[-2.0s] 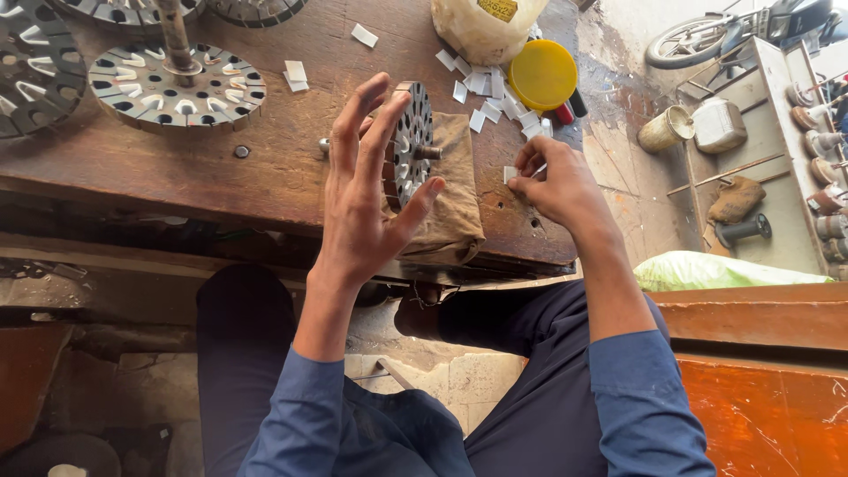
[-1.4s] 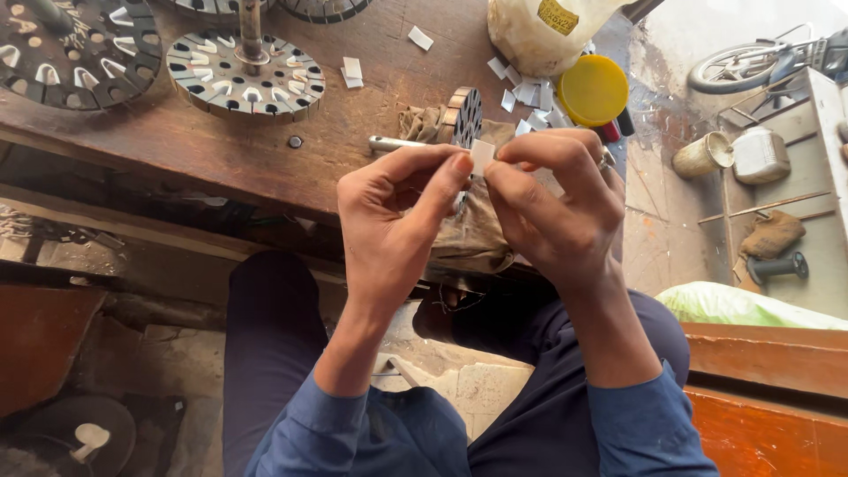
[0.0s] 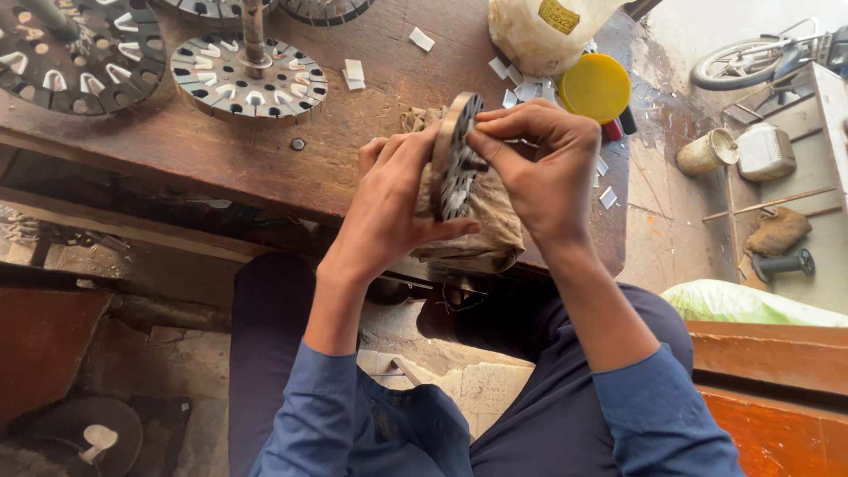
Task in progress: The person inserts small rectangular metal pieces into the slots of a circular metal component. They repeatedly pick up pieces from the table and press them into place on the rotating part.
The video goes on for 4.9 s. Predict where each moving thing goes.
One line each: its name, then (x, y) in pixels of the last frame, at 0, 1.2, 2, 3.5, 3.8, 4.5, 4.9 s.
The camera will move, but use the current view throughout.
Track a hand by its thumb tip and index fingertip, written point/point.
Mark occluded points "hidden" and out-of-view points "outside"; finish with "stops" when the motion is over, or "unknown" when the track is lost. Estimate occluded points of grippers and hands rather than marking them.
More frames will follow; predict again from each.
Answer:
slotted metal stator disc with shaft: (456, 156) (457, 167) (464, 150) (474, 146) stops
small white rectangular insert: (470, 130) (402, 57) (416, 78) stops
small white rectangular insert: (608, 197) (608, 197) (608, 197) (630, 208) (668, 175) (705, 130) (554, 254)
left hand: (473, 233)/(444, 125) (466, 222)/(439, 123) (483, 224)/(442, 117) (400, 77)/(410, 46) (354, 158)/(323, 97) (285, 328)/(205, 300) (484, 251)/(491, 228)
right hand: (475, 135)/(478, 127) (405, 63)/(407, 45) (614, 173)/(625, 144) (602, 208)/(615, 197) (628, 172)/(638, 165) (645, 120)/(648, 108) (520, 250)/(518, 256)

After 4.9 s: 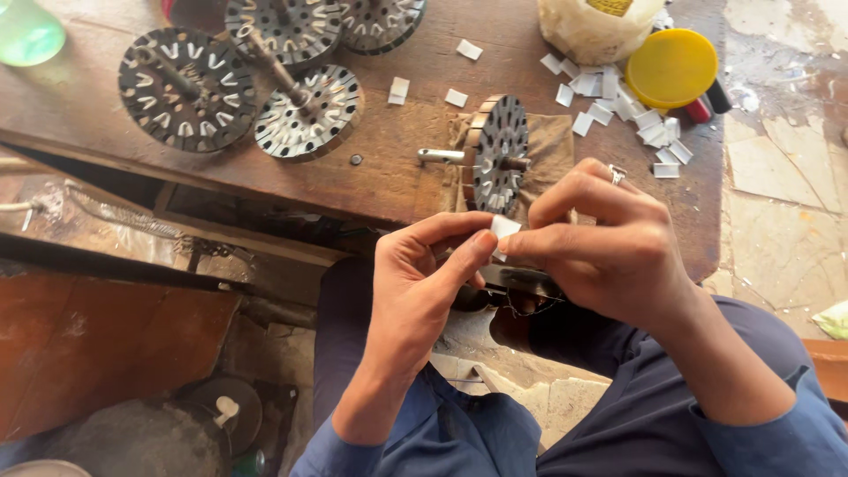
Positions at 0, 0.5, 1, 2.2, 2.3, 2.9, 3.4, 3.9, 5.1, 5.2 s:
small white rectangular insert: (505, 231) (503, 226) (514, 190) (493, 188) (493, 188) (496, 198) (481, 212) (490, 209) (499, 237) (515, 244)
left hand: (485, 240)/(496, 220) (477, 234)/(481, 210) (492, 202)/(490, 188) (490, 202)/(486, 187) (489, 202)/(486, 187) (497, 217)/(493, 197) (477, 194)/(476, 195) (489, 215)/(483, 205) (487, 217)/(494, 216) (507, 224)/(505, 208)
right hand: (517, 238)/(505, 241) (515, 237)/(509, 231) (517, 208)/(515, 184) (510, 202)/(500, 190) (508, 202)/(498, 190) (501, 198)/(497, 190) (483, 221)/(482, 209) (487, 216)/(491, 214) (509, 217)/(506, 203) (519, 221)/(522, 201)

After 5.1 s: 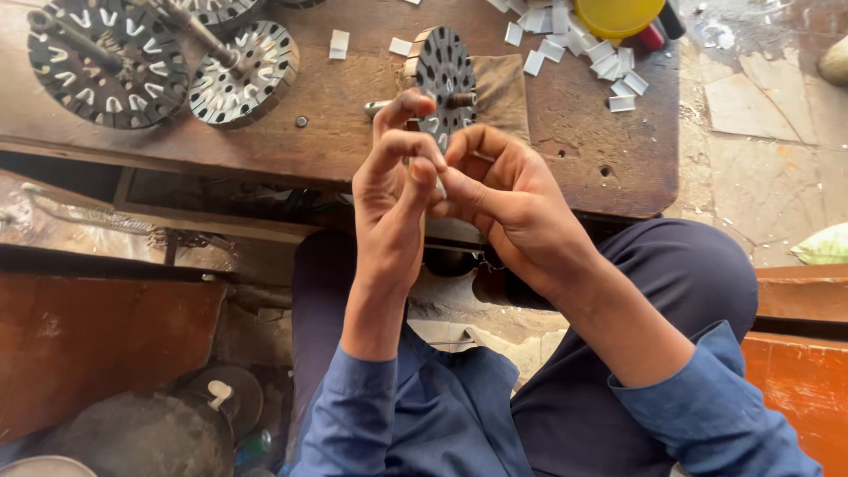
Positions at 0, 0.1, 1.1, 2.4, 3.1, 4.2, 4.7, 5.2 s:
slotted metal stator disc with shaft: (441, 90) (441, 90) (441, 90) (441, 90) (450, 123) (452, 129) (429, 133) (445, 130)
small white rectangular insert: (439, 187) (455, 193) (472, 189) (484, 202) (471, 148) (426, 130) (419, 134) (413, 139)
left hand: (427, 168)/(440, 168) (449, 173)/(450, 159) (461, 188)/(466, 178) (489, 211)/(470, 203) (482, 200)/(445, 118) (465, 194)/(423, 103) (455, 180)/(424, 113) (455, 196)/(407, 109)
right hand: (455, 168)/(452, 154) (466, 171)/(468, 150) (496, 195)/(485, 193) (491, 220)/(507, 203) (485, 159)/(483, 148) (431, 143)/(429, 134) (429, 158)/(422, 142) (424, 146)/(418, 134)

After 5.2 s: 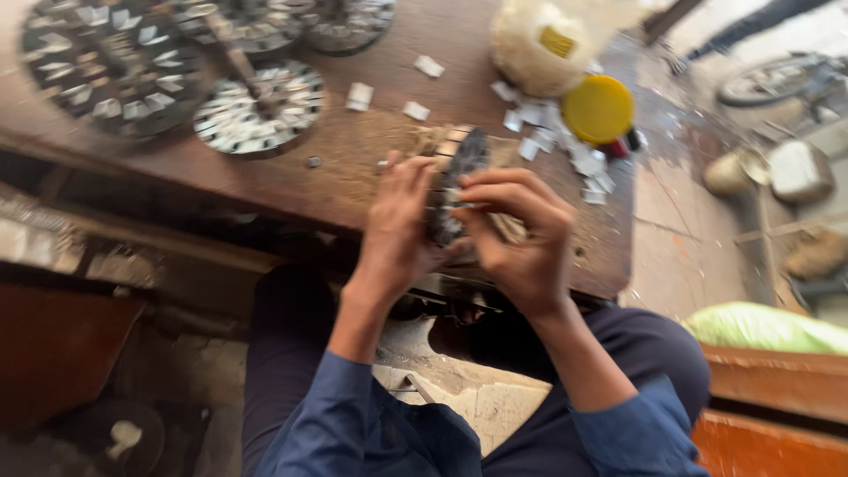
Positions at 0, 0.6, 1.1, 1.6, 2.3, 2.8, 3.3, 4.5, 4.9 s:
slotted metal stator disc with shaft: (457, 183) (439, 174) (419, 167) (432, 178) (430, 183) (433, 183) (441, 183) (460, 195) (459, 191)
small white rectangular insert: (452, 197) (442, 185) (431, 173) (447, 181) (445, 187) (446, 192) (442, 192) (465, 212) hidden
left hand: (457, 247)/(433, 160) (441, 218)/(430, 186) (426, 234)/(413, 201) (433, 236)/(413, 196) (440, 240)/(411, 190) (443, 241)/(407, 184) (464, 243)/(422, 176) (479, 252)/(445, 151) (474, 251)/(432, 140)
right hand: (459, 206)/(461, 196) (452, 211)/(460, 204) (443, 201)/(448, 210) (454, 205)/(457, 207) (452, 205)/(454, 200) (458, 205)/(455, 200) (454, 202)/(460, 194) (472, 216)/(474, 193) (459, 236)/(465, 197)

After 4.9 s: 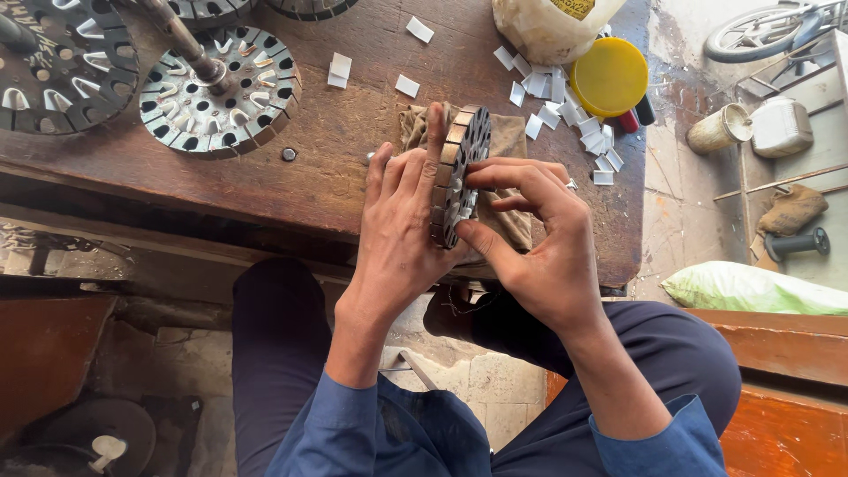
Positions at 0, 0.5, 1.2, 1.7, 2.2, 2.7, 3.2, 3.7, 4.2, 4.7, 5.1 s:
slotted metal stator disc with shaft: (461, 175) (490, 176) (508, 171) (506, 168) (495, 164) (480, 151) (478, 144) (474, 148) (469, 149) stops
left hand: (474, 237)/(427, 113) (477, 218)/(467, 134) (498, 235)/(495, 154) (497, 220)/(492, 150) (504, 238)/(481, 161) (493, 224)/(448, 145) (486, 215)/(453, 145) (473, 217)/(450, 147) (472, 217)/(440, 135) (464, 218)/(435, 130) (471, 216)/(434, 137)
right hand: (462, 227)/(469, 182) (481, 235)/(510, 174) (497, 233)/(536, 195) (505, 231)/(533, 189) (494, 223)/(535, 177) (451, 204)/(507, 152) (446, 201)/(501, 142) (440, 205)/(494, 138) (437, 202)/(474, 151) (430, 205)/(465, 147) (433, 202)/(479, 141)

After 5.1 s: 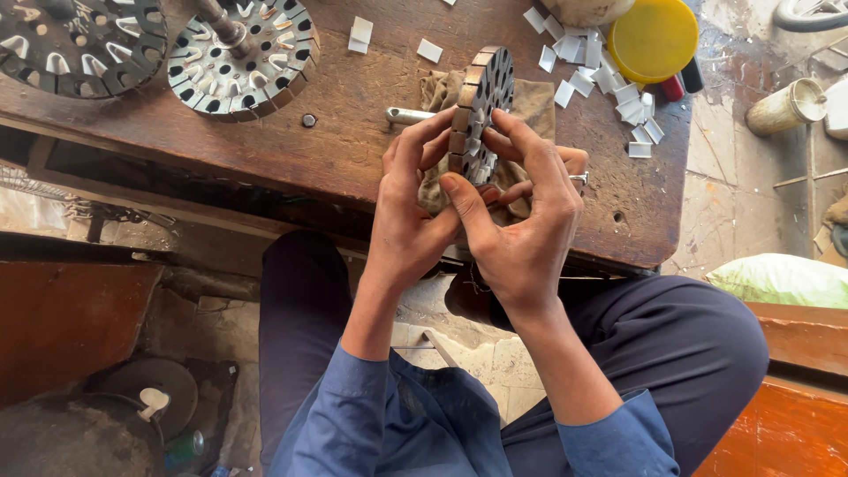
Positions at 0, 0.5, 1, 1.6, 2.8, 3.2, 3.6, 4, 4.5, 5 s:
slotted metal stator disc with shaft: (482, 122) (484, 124) (481, 124) (478, 130) (537, 138) (513, 141) (502, 146) (513, 135) (514, 136) (527, 140)
left hand: (488, 194)/(450, 110) (469, 190)/(448, 114) (473, 193)/(446, 114) (472, 194)/(452, 105) (514, 207)/(530, 139) (514, 208)/(511, 134) (514, 216)/(489, 139) (517, 210)/(494, 138) (517, 213)/(495, 145) (522, 211)/(497, 130)
right hand: (445, 177)/(494, 112) (448, 180)/(491, 111) (445, 182)/(475, 119) (452, 189)/(480, 133) (520, 202)/(562, 144) (507, 196)/(537, 145) (483, 202)/(540, 151) (487, 196)/(527, 145) (495, 199)/(523, 145) (523, 206)/(569, 151)

